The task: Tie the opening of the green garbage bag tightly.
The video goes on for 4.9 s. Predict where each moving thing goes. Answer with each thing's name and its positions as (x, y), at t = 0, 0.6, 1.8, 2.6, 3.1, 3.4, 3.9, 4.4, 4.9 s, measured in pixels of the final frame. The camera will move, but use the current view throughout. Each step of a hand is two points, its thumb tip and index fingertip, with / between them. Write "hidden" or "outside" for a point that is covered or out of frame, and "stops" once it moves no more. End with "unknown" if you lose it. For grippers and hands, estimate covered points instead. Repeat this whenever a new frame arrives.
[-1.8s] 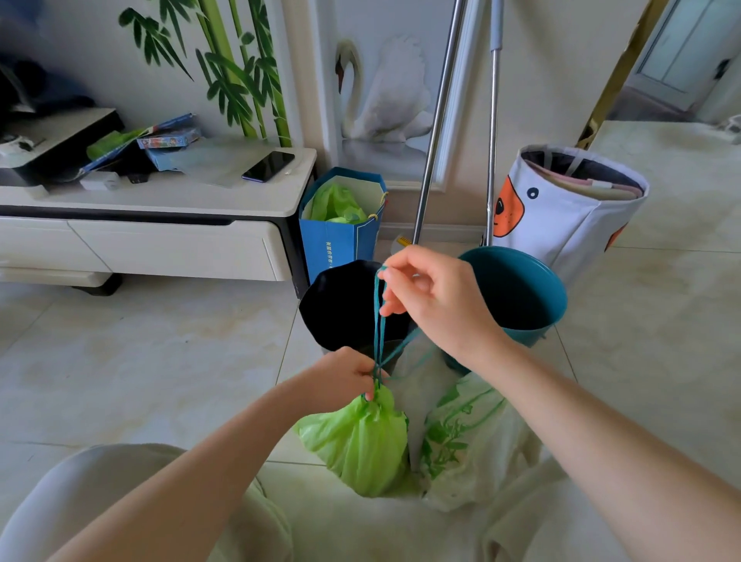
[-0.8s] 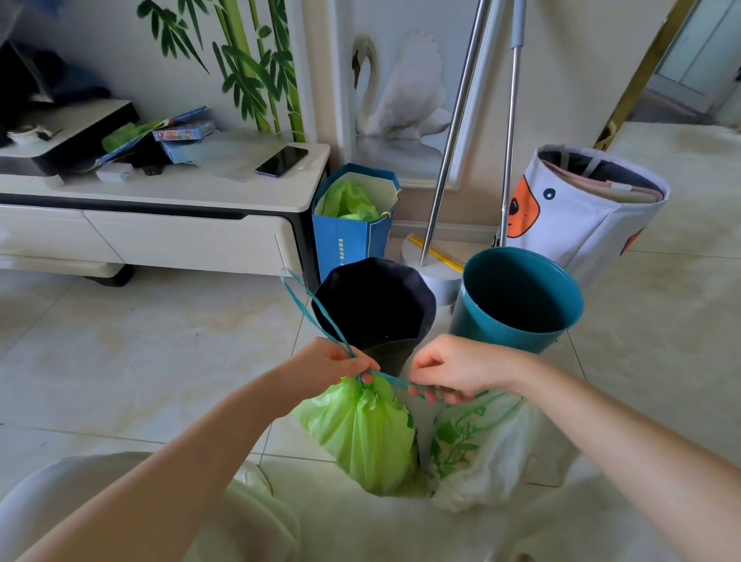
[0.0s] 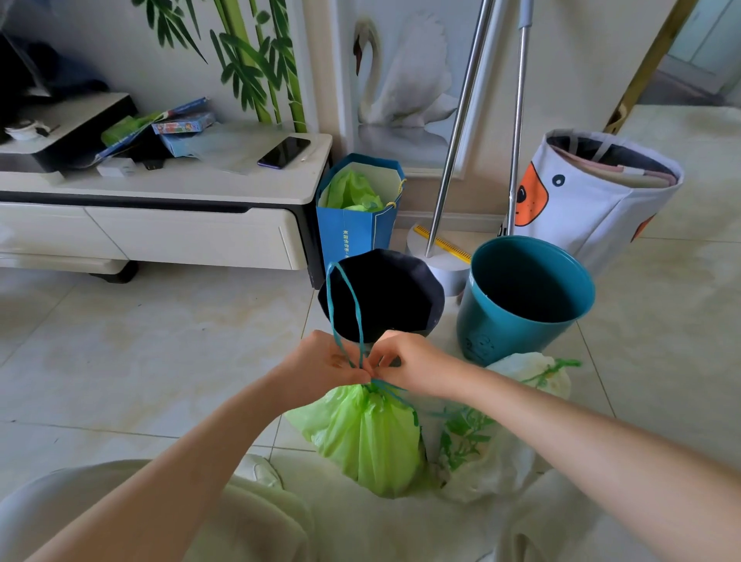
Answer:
green drawstring garbage bag: (365, 437) (373, 450) (365, 442) (364, 443) (367, 442) (367, 432) (380, 416) (395, 410) (395, 412)
left hand: (363, 381)/(371, 379) (355, 373)/(354, 372) (339, 383)/(335, 387) (255, 385)/(256, 389) (332, 290)/(335, 317) (361, 271)/(390, 281) (406, 279)/(423, 277) (423, 279)/(437, 274) (429, 289)/(440, 278)
right hand: (366, 374)/(367, 375) (359, 378)/(354, 374) (417, 329)/(416, 337) (442, 318)/(437, 320) (401, 272)/(385, 283) (390, 292)/(382, 300) (482, 321)/(469, 328) (572, 354)/(578, 370) (545, 319)/(543, 322)

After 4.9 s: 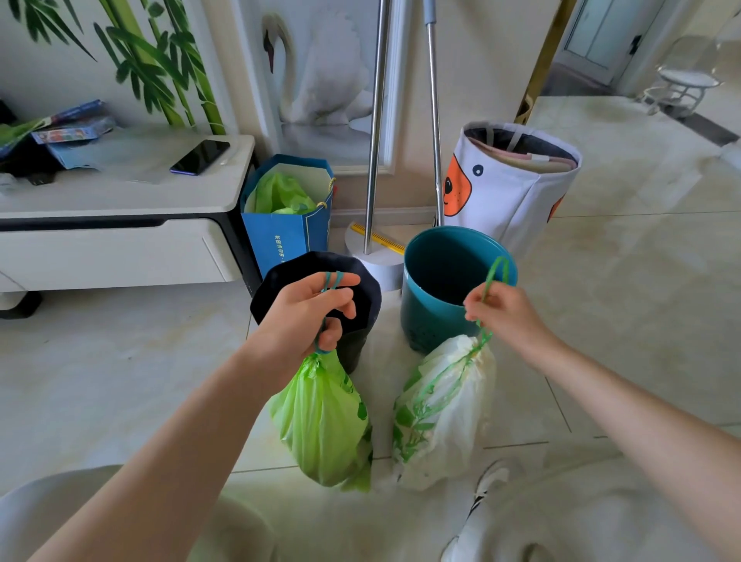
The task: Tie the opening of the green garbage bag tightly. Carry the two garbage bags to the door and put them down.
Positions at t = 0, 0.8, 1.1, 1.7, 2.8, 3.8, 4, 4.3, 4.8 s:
green drawstring garbage bag: (323, 422) (322, 438) (353, 449) (578, 442) outside hidden hidden hidden hidden
white garbage bag with green print: (442, 411) (448, 428) (487, 453) (726, 479) outside hidden hidden hidden hidden
left hand: (348, 291)/(359, 278) (354, 304)/(368, 306) (422, 304)/(425, 324) (696, 260)/(684, 282) outside unknown
right hand: (468, 305)/(466, 309) (477, 351)/(479, 360) (562, 323)/(573, 342) outside outside unknown

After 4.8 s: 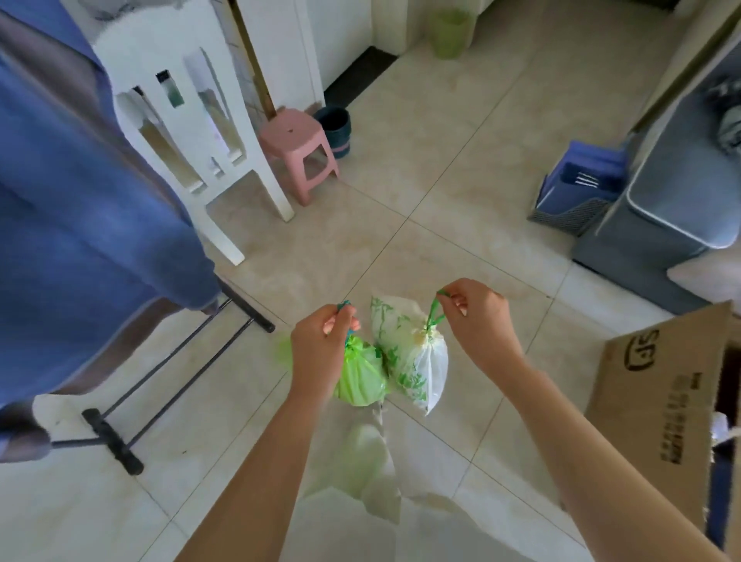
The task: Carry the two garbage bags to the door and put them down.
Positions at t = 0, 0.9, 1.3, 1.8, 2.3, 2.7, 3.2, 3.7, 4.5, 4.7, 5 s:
green drawstring garbage bag: (351, 371) (507, 72) (559, 8) outside outside outside outside outside outside outside outside
white garbage bag with green print: (411, 352) (557, 65) (605, 11) outside outside outside outside outside outside outside outside
left hand: (349, 308)/(360, 320) (514, 31)/(514, 47) outside outside outside outside outside outside outside outside outside
right hand: (446, 295)/(440, 297) (584, 36)/(578, 44) outside outside outside outside outside outside outside outside outside

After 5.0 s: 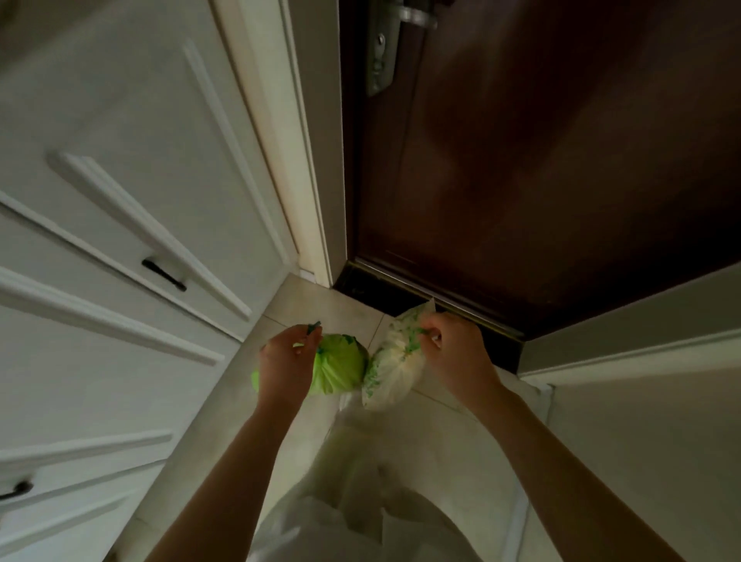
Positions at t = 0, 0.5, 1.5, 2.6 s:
green drawstring garbage bag: (332, 364) (330, 278) (313, 256) (306, 253)
white garbage bag with green print: (396, 359) (379, 263) (357, 258) (350, 241)
left hand: (315, 328)/(318, 330) (318, 271)/(318, 276) (295, 245)/(294, 246) (287, 244)/(288, 248)
right hand: (421, 333)/(419, 327) (404, 260)/(400, 258) (352, 218)/(353, 220) (356, 208)/(354, 209)

